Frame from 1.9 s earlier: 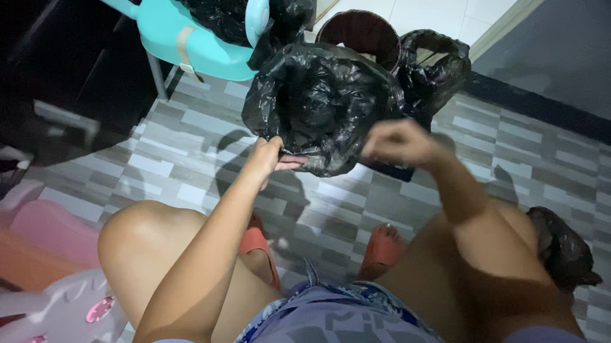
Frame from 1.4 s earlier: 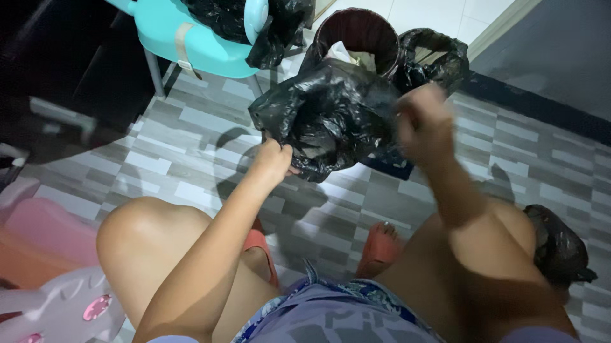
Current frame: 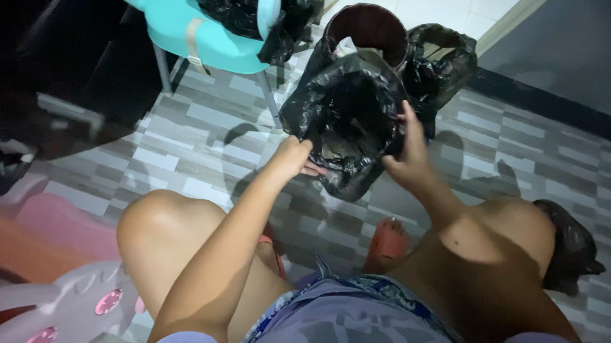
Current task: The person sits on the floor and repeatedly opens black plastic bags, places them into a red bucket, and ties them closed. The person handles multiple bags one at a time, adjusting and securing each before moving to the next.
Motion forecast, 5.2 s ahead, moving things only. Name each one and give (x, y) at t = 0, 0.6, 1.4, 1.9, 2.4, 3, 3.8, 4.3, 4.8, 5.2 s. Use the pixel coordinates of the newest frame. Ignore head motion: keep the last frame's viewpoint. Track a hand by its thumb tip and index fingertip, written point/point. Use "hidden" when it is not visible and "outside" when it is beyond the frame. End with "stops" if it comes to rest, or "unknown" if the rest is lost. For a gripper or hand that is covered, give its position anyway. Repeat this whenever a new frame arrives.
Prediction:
small bin lined with a black bag: (346, 126) (339, 122) (336, 145) (337, 171) (332, 185) (328, 191) (294, 144) (240, 147) (230, 146) (243, 139)
left hand: (311, 142)/(314, 145) (295, 138)/(302, 139) (309, 160)/(306, 164) (309, 141)/(293, 129) (316, 147)/(318, 141) (296, 132)/(305, 124) (265, 152)/(256, 124) (192, 147)/(176, 135) (199, 149)/(187, 143) (226, 124)/(201, 97)
right hand: (388, 153)/(404, 97) (407, 136)/(405, 135) (374, 149)/(379, 135) (367, 163)/(360, 145) (366, 167)/(353, 142) (370, 165)/(348, 140) (326, 149)/(327, 130) (268, 153)/(270, 135) (258, 151)/(263, 134) (275, 139)/(283, 119)

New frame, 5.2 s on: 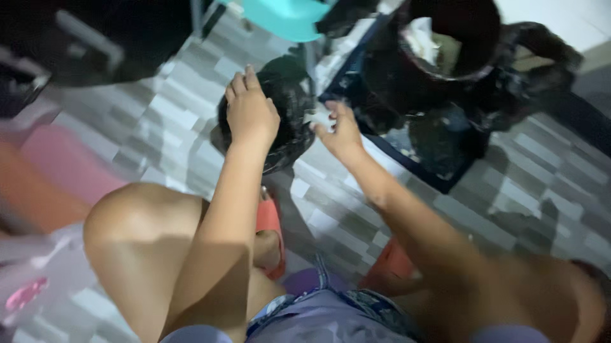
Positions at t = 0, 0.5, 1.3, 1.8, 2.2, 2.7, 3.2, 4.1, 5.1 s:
small bin lined with a black bag: (282, 119) (273, 133) stops
red bucket: (441, 43) (441, 43) (440, 46) (405, 105) (381, 175) (354, 188) (354, 194) (360, 190) (379, 197)
black bag filled with wrappers: (443, 40) (443, 40) (434, 46) (401, 105) (375, 170) (350, 183) (349, 190) (354, 184) (366, 184)
left hand: (268, 102)/(247, 66) (398, 75)/(378, 54) (391, 82)/(384, 79) (353, 121)/(354, 127) (324, 168)/(321, 161) (309, 183)/(311, 168) (309, 191)/(305, 189) (356, 177)/(359, 139) (369, 163)/(361, 123)
right hand: (314, 126)/(328, 104) (436, 90)/(455, 62) (426, 111)/(429, 91) (469, 114)/(489, 91) (422, 176)/(425, 162) (394, 193)/(396, 182) (395, 202)/(406, 192) (403, 153)/(384, 160) (420, 147)/(421, 149)

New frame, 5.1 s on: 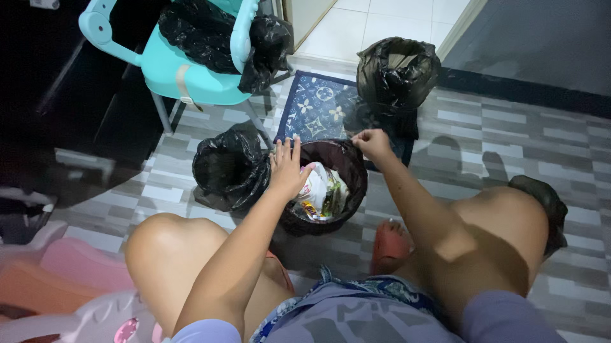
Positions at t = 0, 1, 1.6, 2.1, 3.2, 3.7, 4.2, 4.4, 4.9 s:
black bag filled with wrappers: (323, 186) (319, 185) (316, 184) (316, 183) (323, 178) (330, 182) (327, 185) (323, 184) (309, 182)
left hand: (314, 165)/(296, 137) (271, 163)/(279, 168) (282, 187)/(278, 196) (266, 193)/(266, 195) (282, 160)/(275, 164) (327, 154)/(321, 149) (335, 157)/(330, 153) (329, 152)/(324, 149) (310, 145)/(304, 145)
right hand: (356, 142)/(358, 143) (339, 172)/(327, 165) (339, 170)/(329, 162) (344, 167)/(331, 158) (344, 145)/(341, 143) (335, 151)/(337, 142) (338, 147)/(339, 141) (343, 136)/(344, 131) (332, 216)/(340, 209)

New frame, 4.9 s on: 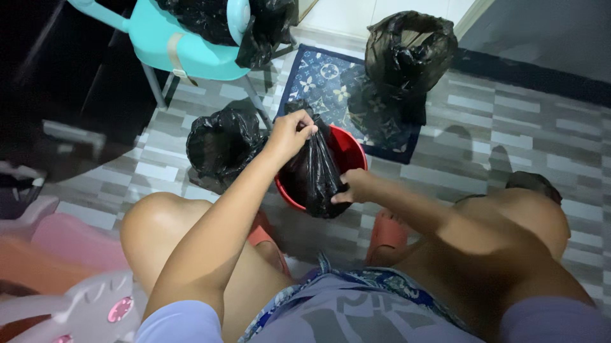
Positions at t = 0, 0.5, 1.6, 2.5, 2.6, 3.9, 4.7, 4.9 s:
left hand: (316, 128)/(309, 127) (305, 126)/(299, 126) (303, 126)/(295, 125) (325, 154)/(322, 145) (322, 151)/(320, 144) (297, 118)/(282, 109) (320, 160)/(330, 151) (322, 159)/(332, 152)
right hand: (335, 203)/(343, 195) (330, 216)/(338, 215) (328, 223)/(335, 225) (336, 141)/(327, 148) (337, 140)/(327, 146) (320, 171)/(321, 164) (342, 143)/(341, 130) (333, 151)/(327, 135)

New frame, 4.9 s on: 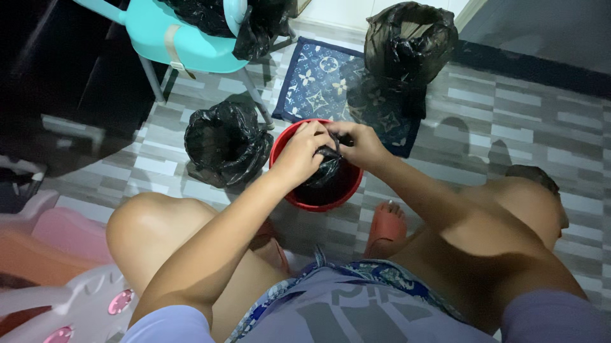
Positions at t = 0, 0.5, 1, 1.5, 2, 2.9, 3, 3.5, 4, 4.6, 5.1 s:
black bag filled with wrappers: (323, 169) (322, 148) (321, 156) (320, 161) (318, 162) (322, 147) (328, 139) (372, 113) (466, 92) (497, 201) (450, 225)
left hand: (322, 154)/(332, 147) (309, 175)/(298, 153) (315, 143)/(313, 136) (314, 144)/(322, 126) (314, 142)/(322, 134) (301, 117)/(304, 101) (314, 113)/(309, 96) (379, 80)/(380, 48) (508, 27)/(529, 13) (529, 183)/(536, 167) (480, 232)/(497, 208)
right hand: (334, 147)/(327, 130) (345, 129)/(342, 128) (343, 137)/(340, 130) (339, 129)/(335, 121) (319, 175)/(308, 136) (335, 124)/(340, 112) (343, 112)/(348, 105) (396, 73)/(401, 47) (512, 58)/(536, 37) (529, 193)/(536, 175) (474, 233)/(486, 228)

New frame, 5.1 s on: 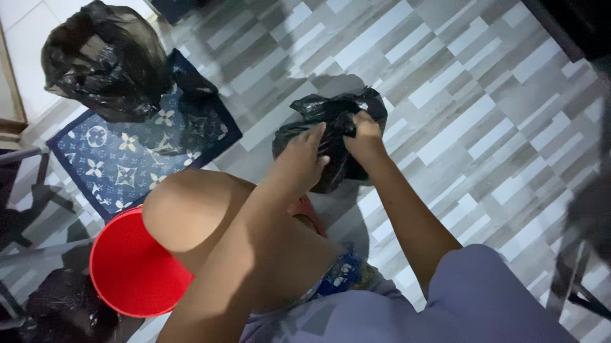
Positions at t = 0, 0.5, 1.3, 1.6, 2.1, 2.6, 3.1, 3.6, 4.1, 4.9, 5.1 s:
black bag filled with wrappers: (325, 148) (321, 164) (341, 124) (341, 128) (341, 128) hidden hidden hidden hidden hidden hidden
left hand: (327, 159)/(321, 122) (317, 161)/(314, 126) (318, 164)/(321, 126) (316, 158)/(314, 119) (197, 166)/(148, 118) (39, 277)/outside (38, 288)/outside (25, 283)/outside (28, 282)/outside outside outside
right hand: (345, 135)/(350, 121) (311, 144)/(311, 125) (310, 153)/(311, 127) (304, 144)/(303, 118) (225, 152)/(192, 113) (46, 267)/outside (10, 295)/outside outside (3, 274)/outside outside outside

